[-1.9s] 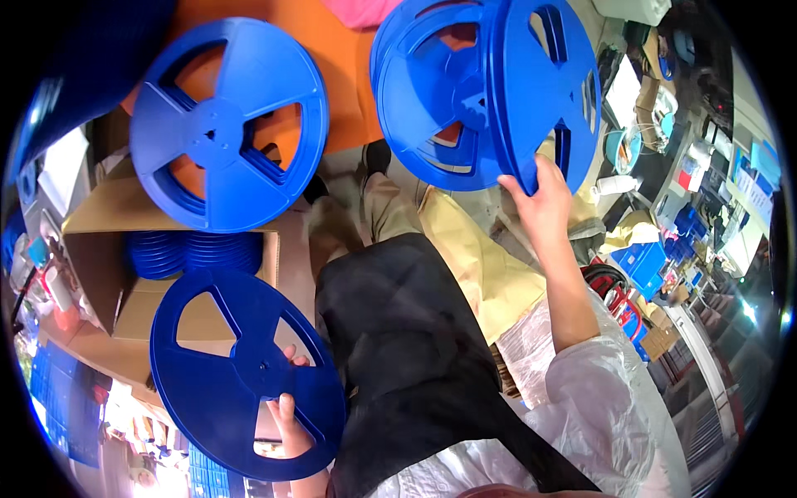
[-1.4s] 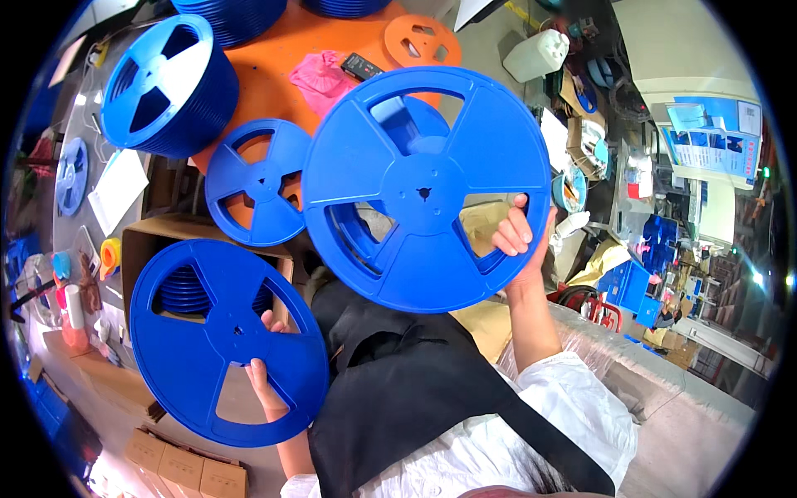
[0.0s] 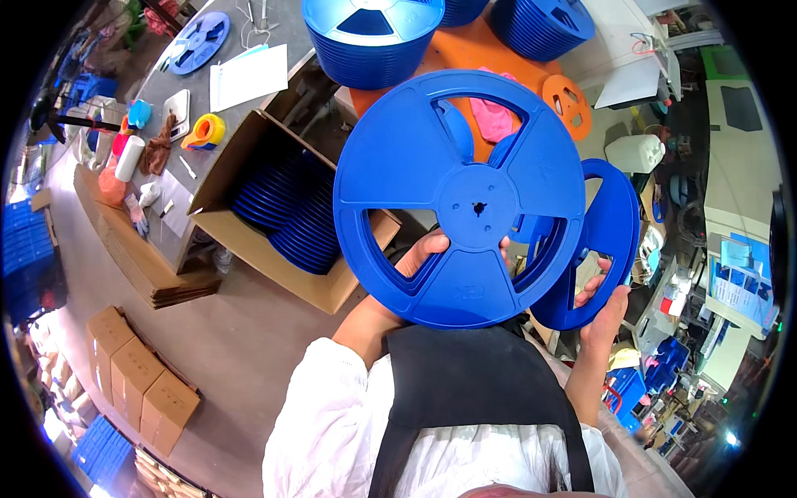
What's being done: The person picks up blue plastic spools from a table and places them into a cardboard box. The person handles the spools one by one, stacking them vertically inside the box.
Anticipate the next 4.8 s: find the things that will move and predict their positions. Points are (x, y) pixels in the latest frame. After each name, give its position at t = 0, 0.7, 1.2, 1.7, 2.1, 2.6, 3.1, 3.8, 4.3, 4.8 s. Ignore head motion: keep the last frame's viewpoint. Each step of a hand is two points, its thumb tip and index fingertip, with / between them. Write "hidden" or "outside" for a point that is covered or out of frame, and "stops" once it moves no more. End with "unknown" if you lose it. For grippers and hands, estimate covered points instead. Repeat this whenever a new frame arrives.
small stack of blue plastic spools: (463, 202) (499, 206) (561, 241) (585, 268) (590, 272) (592, 276) (588, 269) (504, 179) (465, 167) (509, 215)
blue plastic spool: (595, 243) (605, 268) (584, 332) (611, 294) (613, 296) (615, 301) (606, 295) (611, 283) (611, 234) (515, 197)
left hand: (452, 235)/(493, 221) (477, 243)/(535, 231) (537, 261)/(581, 275) (560, 279)/(595, 299) (566, 282)/(598, 301) (572, 287)/(600, 304) (570, 275)/(592, 294) (469, 192)/(514, 188) (433, 209)/(476, 182) (506, 242)/(535, 230)
right hand: (627, 281)/(602, 260) (638, 286)/(615, 261) (628, 335)/(614, 321) (623, 342)/(610, 328) (625, 343)/(612, 328) (628, 342)/(616, 326) (631, 352)/(620, 336) (649, 356)/(640, 328) (655, 314)/(631, 274) (442, 292)/(451, 238)

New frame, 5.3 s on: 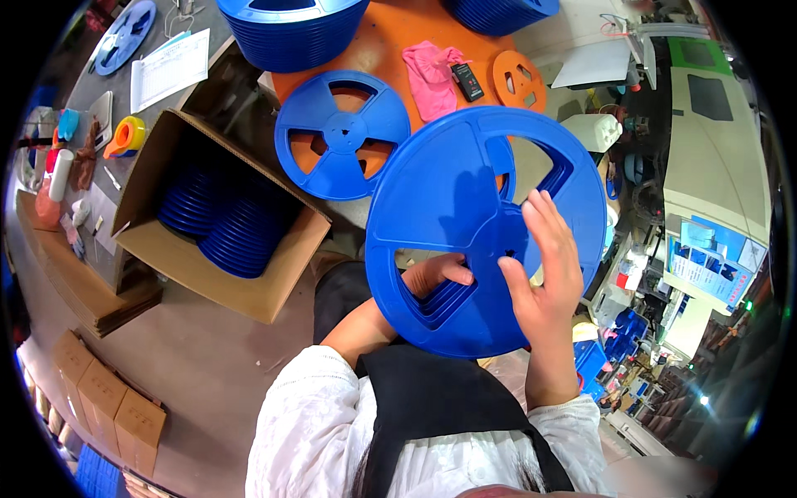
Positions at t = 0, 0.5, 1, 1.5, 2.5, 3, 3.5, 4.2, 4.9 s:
small stack of blue plastic spools: (486, 247) (502, 253) (510, 259) (507, 256) (501, 297) (490, 300) (492, 305) (306, 271) (183, 254)
blue plastic spool: (491, 234) (507, 244) (514, 252) (511, 248) (503, 288) (492, 293) (494, 299) (301, 261) (189, 238)
left hand: (475, 263)/(517, 241) (492, 267)/(533, 254) (496, 268)/(536, 262) (495, 268)/(534, 263) (473, 315)/(510, 313) (466, 322)/(500, 321) (463, 329)/(493, 326) (313, 307)/(324, 273) (195, 251)/(192, 239)
right hand: (495, 262)/(523, 208) (492, 264)/(513, 216) (504, 269)/(526, 220) (502, 273)/(524, 226) (474, 192)/(468, 189) (458, 214)/(463, 203) (458, 184)/(466, 210) (481, 240)/(471, 230) (416, 279)/(412, 273)

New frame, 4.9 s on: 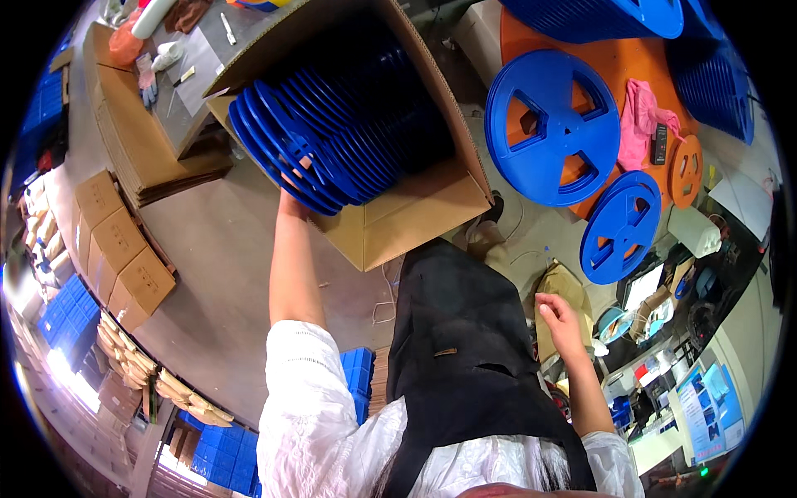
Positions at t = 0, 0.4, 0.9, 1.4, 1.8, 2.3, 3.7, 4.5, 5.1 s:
blue plastic spool: (558, 128) (558, 128) (558, 128) (558, 128) (579, 179) (595, 218) (512, 322) (472, 337) (296, 379)
blue plastic spool: hidden hidden hidden hidden hidden hidden (512, 312) (478, 315) (467, 266)
left hand: (308, 155)/(307, 138) (301, 140)/(310, 130) (341, 243)/(352, 237) (393, 269)/(397, 262) (410, 283)/(409, 275) (448, 285)/(446, 273) (373, 383)/(350, 365) (370, 332)/(343, 312) (299, 365)/(279, 353)
right hand: (541, 308)/(538, 298) (530, 304)/(526, 295) (529, 285)/(529, 271) (540, 233)/(565, 195) (570, 242)/(575, 205) (579, 266)/(590, 233) (614, 313)/(589, 322) (597, 312)/(563, 320) (631, 294)/(568, 291)

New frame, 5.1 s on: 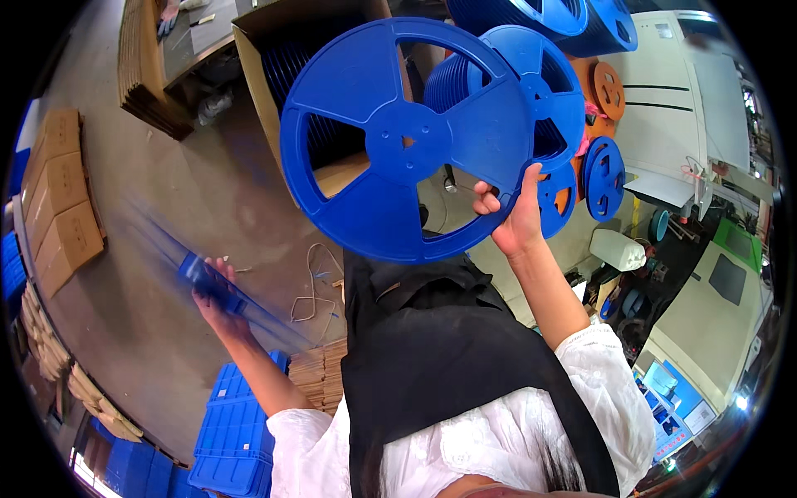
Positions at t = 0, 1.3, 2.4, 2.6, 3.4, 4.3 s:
blue plastic spool: (214, 284) (279, 265) (270, 250) (277, 232) (249, 197) (270, 251)
blue plastic spool: (407, 139) (369, 125) (294, 109) (251, 161) (309, 133) (312, 77)
left hand: (218, 284)/(200, 270) (297, 293)/(287, 222) (315, 179)/(288, 150) (290, 179)/(310, 145) (269, 150)/(337, 124) (282, 216)/(323, 202)
right hand: (544, 161)/(490, 162) (496, 127)/(443, 131) (381, 134)/(350, 141) (310, 308)/(269, 218) (423, 183)/(424, 122) (368, 60)/(350, 76)

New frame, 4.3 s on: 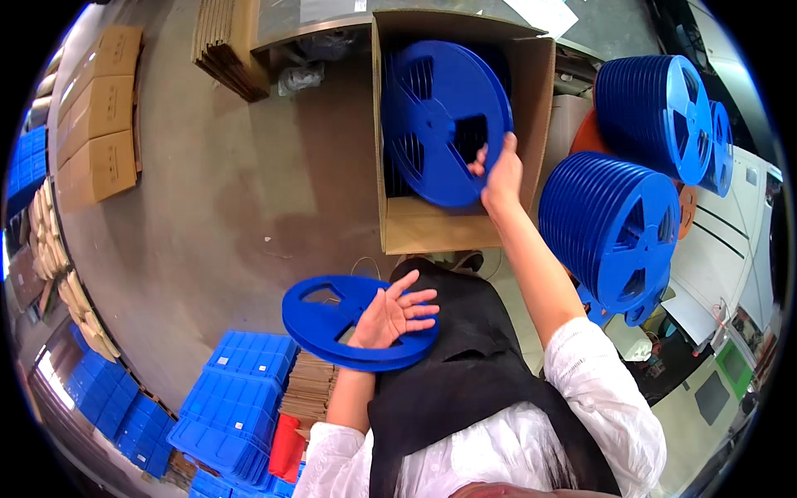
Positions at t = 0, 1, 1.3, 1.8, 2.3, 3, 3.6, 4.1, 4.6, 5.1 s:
blue plastic spool: (359, 321) (371, 320) (414, 324) (472, 361) (503, 393) (484, 378) (467, 372) (431, 371) (414, 366) (428, 385)
blue plastic spool: (595, 309) (595, 309) (595, 309) (604, 302) (622, 360) (617, 407) (613, 443) (600, 451) (591, 448) (585, 430)
left hand: (379, 286)/(417, 273) (386, 290)/(413, 275) (428, 301)/(447, 281) (495, 346)/(496, 323) (534, 372)/(536, 345) (522, 354)/(530, 333) (507, 350)/(521, 332) (470, 348)/(489, 324) (456, 340)/(477, 319) (481, 380)/(501, 334)
right hand: (510, 134)/(485, 143) (410, 215)/(425, 188) (523, 322)/(526, 316) (541, 312)/(557, 299) (559, 354)/(563, 352) (544, 397)/(548, 396) (538, 423)/(541, 424) (526, 430)/(530, 429) (578, 443)/(578, 429) (578, 434)/(583, 423)

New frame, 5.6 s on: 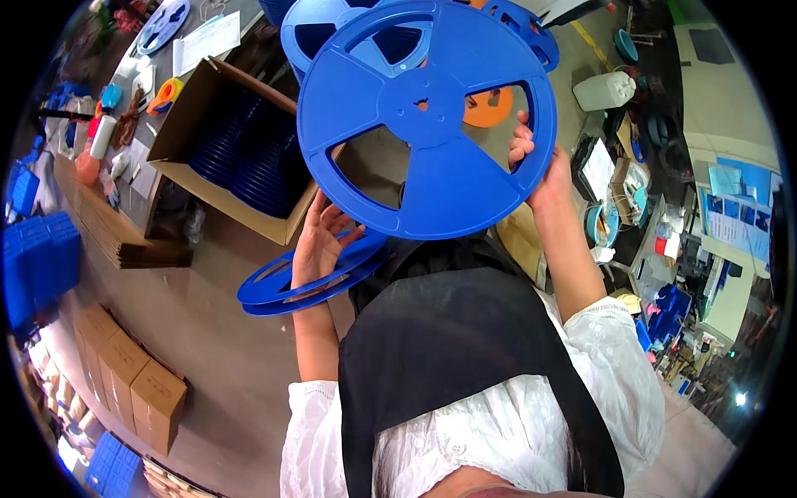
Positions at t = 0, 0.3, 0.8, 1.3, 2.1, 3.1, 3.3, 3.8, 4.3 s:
blue plastic spool: (314, 271) (313, 287) (308, 306) (262, 298) (259, 278) (271, 262) (303, 245) (379, 205) (367, 188)
blue plastic spool: (425, 115) (388, 102) (260, 134) (222, 147) (201, 162) hidden hidden hidden hidden
blue plastic spool: (523, 35) (523, 35) (523, 35) (523, 35) (523, 35) (523, 35) (523, 35) (521, 36) (540, 58)
left hand: (311, 226)/(326, 187) (302, 240)/(314, 202) (286, 267)/(298, 239) (253, 273)/(271, 256) (255, 255)/(275, 241) (264, 236)/(278, 222) (297, 219)/(301, 211) (385, 188)/(381, 185) (392, 170)/(388, 171)
right hand: (540, 124)/(518, 112) (508, 90)/(483, 81) (322, 65)/(305, 85) (239, 97)/(234, 113) (204, 139)/(205, 152) (410, 194)/(411, 192) (484, 145)/(488, 146) (477, 44)/(495, 23) (523, 78)/(528, 64)

